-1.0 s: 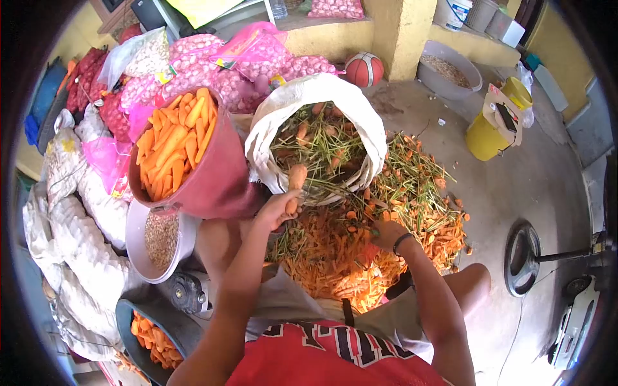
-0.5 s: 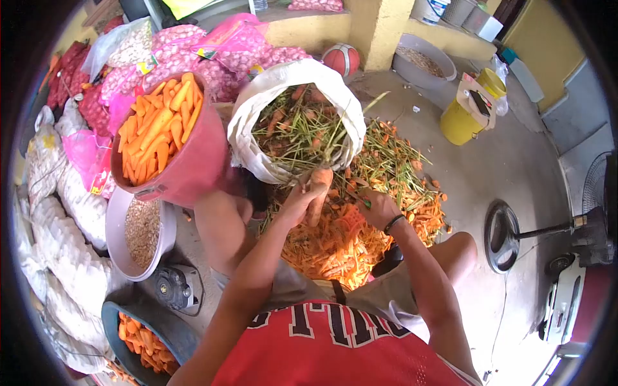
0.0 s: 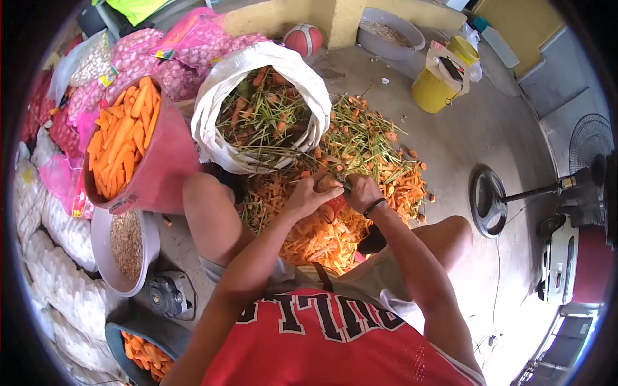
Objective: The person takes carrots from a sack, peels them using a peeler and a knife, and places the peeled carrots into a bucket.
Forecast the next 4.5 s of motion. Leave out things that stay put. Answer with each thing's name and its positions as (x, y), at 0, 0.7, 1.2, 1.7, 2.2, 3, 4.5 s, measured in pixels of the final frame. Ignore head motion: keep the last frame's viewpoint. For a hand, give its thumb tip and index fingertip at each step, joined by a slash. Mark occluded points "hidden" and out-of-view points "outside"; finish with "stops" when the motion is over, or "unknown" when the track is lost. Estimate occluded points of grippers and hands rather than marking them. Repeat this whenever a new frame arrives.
large carrot: (328, 185) (308, 192) (315, 200) (317, 198) (313, 195) (312, 182) (306, 209)
orange-red Y-shaped peeler: (335, 206) (342, 198) (335, 199) (329, 210) (343, 209) (351, 211) (336, 177)
small green-handled knife: (343, 183) (340, 177) (337, 178) (330, 188) hidden hidden (361, 163)
left hand: (343, 191)/(333, 176) (320, 185)/(312, 170) (329, 196)/(328, 193) (327, 197)/(324, 191) (326, 196)/(323, 191) (291, 158)/(315, 161) (312, 183)/(320, 174)
right hand: (342, 189)/(348, 184) (347, 183)/(351, 178) (341, 185)/(345, 177) (334, 197)/(340, 189) (352, 199)/(357, 194) (355, 200)/(365, 203) (340, 178)/(350, 156)

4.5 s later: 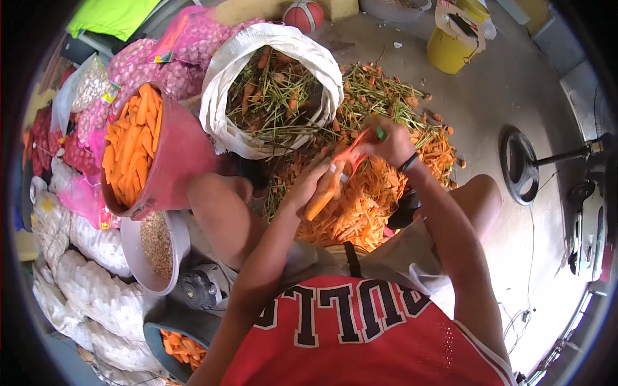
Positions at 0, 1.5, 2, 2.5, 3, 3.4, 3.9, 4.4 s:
large carrot: (325, 188) (331, 180) (325, 170) (328, 179) (333, 183) (333, 185) (326, 176) (330, 182)
orange-red Y-shaped peeler: (353, 151) (376, 127) (350, 161) (347, 174) (371, 134) (365, 149) (341, 191) (346, 173)
small green-handled knife: (379, 131) (406, 116) (377, 145) (367, 154) (398, 115) (386, 127) (361, 164) (371, 149)
left hand: (328, 160)/(337, 148) (331, 153)/(346, 152) (326, 140)/(340, 139) (329, 148)/(345, 149) (334, 152)/(348, 155) (334, 151)/(345, 149) (325, 145)/(336, 142) (331, 148)/(344, 150)
right hand: (357, 150)/(366, 125) (379, 127)/(394, 115) (353, 162)/(361, 137) (348, 174)/(351, 145) (372, 136)/(386, 114) (366, 149)/(380, 117) (345, 184)/(348, 156) (353, 167)/(359, 136)

